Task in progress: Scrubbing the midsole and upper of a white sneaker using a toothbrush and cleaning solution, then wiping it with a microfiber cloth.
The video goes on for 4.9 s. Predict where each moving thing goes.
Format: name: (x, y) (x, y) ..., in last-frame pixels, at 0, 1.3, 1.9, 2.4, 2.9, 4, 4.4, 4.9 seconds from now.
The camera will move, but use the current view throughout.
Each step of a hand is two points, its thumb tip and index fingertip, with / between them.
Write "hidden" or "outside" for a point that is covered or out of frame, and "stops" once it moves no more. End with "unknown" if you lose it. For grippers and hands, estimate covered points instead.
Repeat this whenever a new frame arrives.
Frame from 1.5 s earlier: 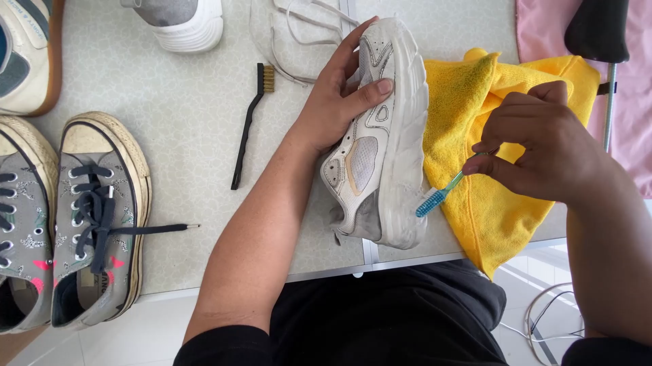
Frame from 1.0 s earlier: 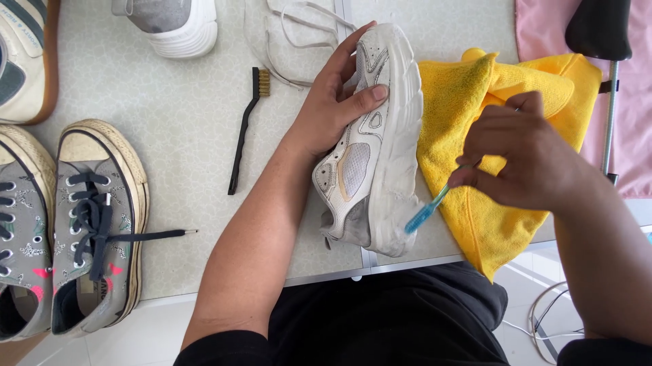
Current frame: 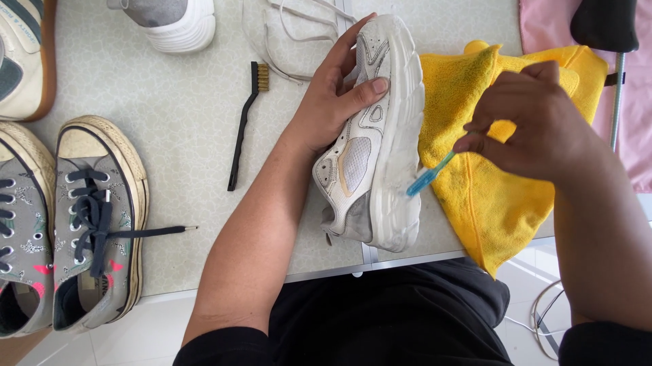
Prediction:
blue toothbrush: (466, 143) (439, 179) (466, 192) (468, 194) (479, 161) (471, 62) (485, 51) (477, 50)
right hand: (453, 149)/(481, 139) (424, 184)/(448, 176) (450, 202)/(478, 194) (451, 204)/(478, 195) (458, 166)/(490, 159) (441, 68)/(487, 40) (454, 63)/(493, 37) (444, 58)/(492, 38)

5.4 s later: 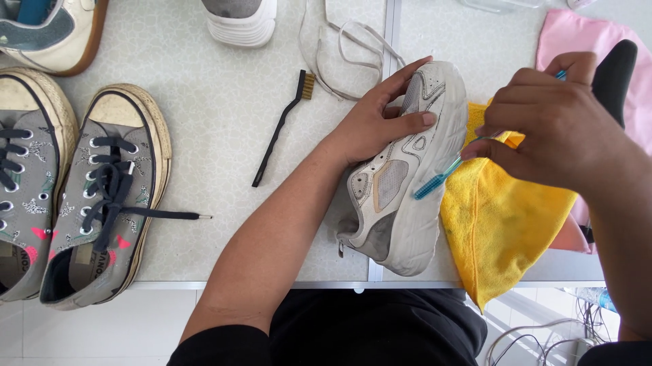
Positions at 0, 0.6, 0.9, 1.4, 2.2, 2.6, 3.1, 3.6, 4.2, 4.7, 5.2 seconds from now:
white and grey sneaker with loose lace: (409, 169) (409, 166) (407, 166) (404, 166) (409, 164) (414, 154) (435, 164) (416, 157) (432, 163) (450, 165) (448, 165)
blue toothbrush: (478, 142) (478, 158) (479, 207) (463, 214) (487, 240) (486, 257) (496, 257) (505, 246) (500, 241) (516, 232) (533, 218)
left hand: (432, 119)/(430, 59) (432, 116)/(431, 58) (432, 118)/(430, 59) (430, 118)/(428, 62) (431, 117)/(427, 60) (434, 105)/(416, 56) (418, 245)/(376, 158) (403, 250)/(383, 173) (418, 244)/(409, 178) (442, 208)/(451, 175) (435, 212)/(442, 186)
right hand: (461, 146)/(497, 137) (462, 157)/(497, 159) (464, 207)/(494, 208) (449, 217)/(473, 218) (471, 238)/(501, 245) (464, 251)/(487, 260) (472, 252)/(499, 260) (475, 230)/(519, 256) (471, 238)/(511, 246) (491, 233)/(522, 233) (512, 212)/(547, 217)

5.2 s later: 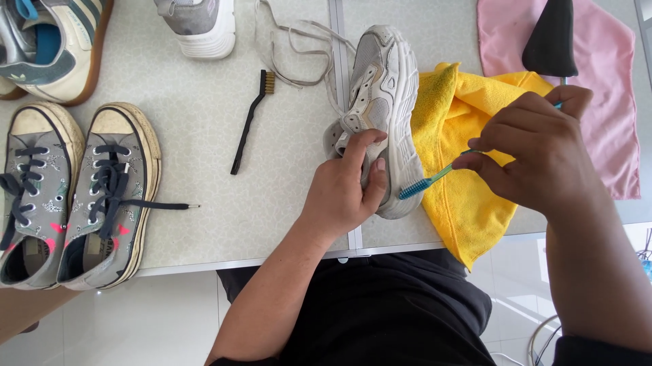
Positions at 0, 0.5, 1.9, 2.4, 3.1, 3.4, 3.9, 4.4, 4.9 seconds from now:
white and grey sneaker with loose lace: (384, 122) (384, 122) (375, 125) (369, 126) (357, 131) stops
blue toothbrush: (471, 156) (430, 184) (424, 146) (417, 117) (392, 109) (406, 58) (423, 26) (412, 139) (387, 158)
left hand: (380, 165)/(382, 140) (384, 173)/(387, 148) (363, 183)/(365, 145) (355, 180)/(357, 144) (338, 190)/(341, 149) (337, 186)/(340, 147) stops
right hand: (450, 153)/(483, 152) (404, 187)/(437, 185) (409, 162)/(434, 150) (409, 122)/(417, 123) (381, 124)/(394, 110) (393, 58)/(413, 50) (404, 23)/(432, 13) (398, 150)/(415, 137) (378, 171)/(399, 158)

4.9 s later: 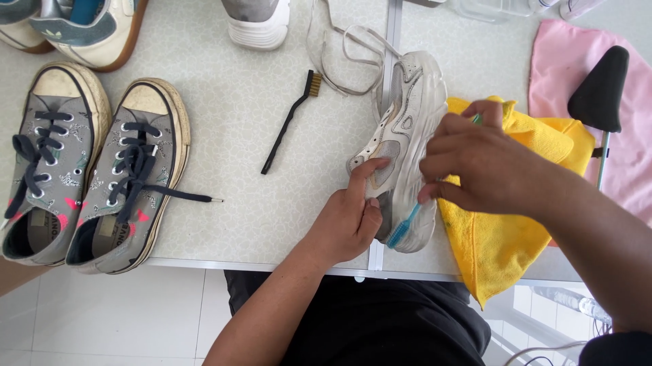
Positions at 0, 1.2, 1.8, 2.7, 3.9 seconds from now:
blue toothbrush: (431, 186) (465, 127) (513, 50) (487, 131) (498, 140)
right hand: (419, 197)/(443, 188) (453, 133)/(473, 125) (491, 39)/(527, 52) (468, 134)/(490, 138) (482, 137)/(498, 148)

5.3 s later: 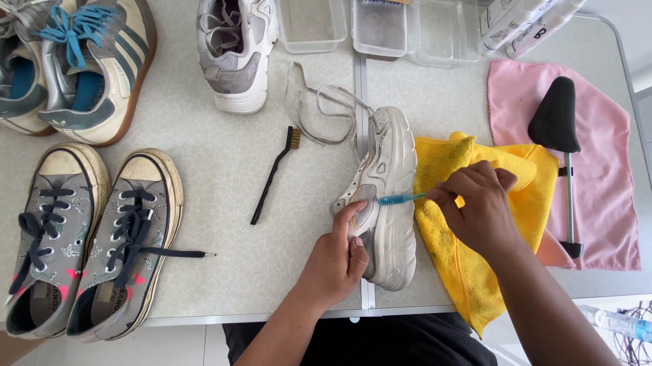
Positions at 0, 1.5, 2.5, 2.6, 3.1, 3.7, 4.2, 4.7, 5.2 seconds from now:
blue toothbrush: (443, 193) (441, 175) (464, 175) (468, 167) (458, 154) (461, 146) (462, 122) (469, 117) (468, 91)
right hand: (428, 192)/(447, 202) (424, 177)/(446, 178) (447, 176)/(467, 175) (450, 166)/(473, 166) (442, 152)/(464, 158) (447, 142)/(467, 156) (446, 118)/(466, 127) (451, 118)/(477, 128) (463, 87)/(471, 98)

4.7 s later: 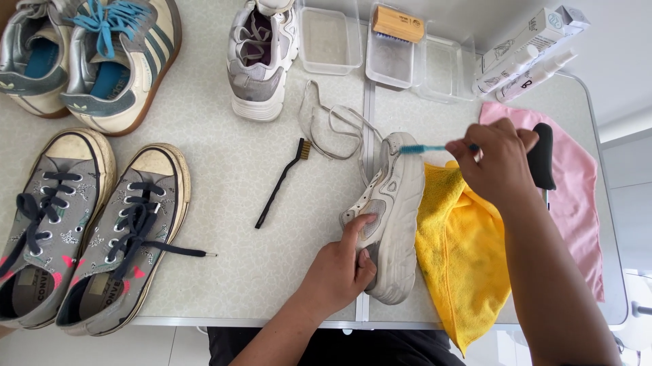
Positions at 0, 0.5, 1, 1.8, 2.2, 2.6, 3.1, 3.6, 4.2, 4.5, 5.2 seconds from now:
white and grey sneaker with loose lace: (391, 218) (391, 217) (392, 216) (393, 221) (391, 223) (390, 224) (390, 231) (389, 221) (388, 215) (389, 219) (395, 215)
blue toothbrush: (466, 147) (466, 124) (451, 105) (435, 106) (440, 115) (430, 137) (433, 133) (431, 169) (427, 199) (459, 177) (429, 280)
left hand: (367, 255)/(375, 219) (365, 258)/(374, 218) (366, 260)/(373, 220) (363, 266)/(373, 225) (359, 268)/(370, 227) (359, 270)/(370, 231) (356, 277)/(369, 235) (363, 266)/(371, 228) (359, 251)/(371, 214) (359, 252)/(370, 217) (374, 245)/(380, 215)
right hand: (450, 146)/(471, 158) (462, 120)/(468, 131) (446, 90)/(459, 108) (426, 98)/(443, 110) (430, 101)/(447, 113) (419, 125)/(437, 135) (427, 117)/(441, 128) (427, 147)/(444, 160) (419, 184)/(435, 195) (454, 158)/(472, 176) (419, 261)/(437, 279)

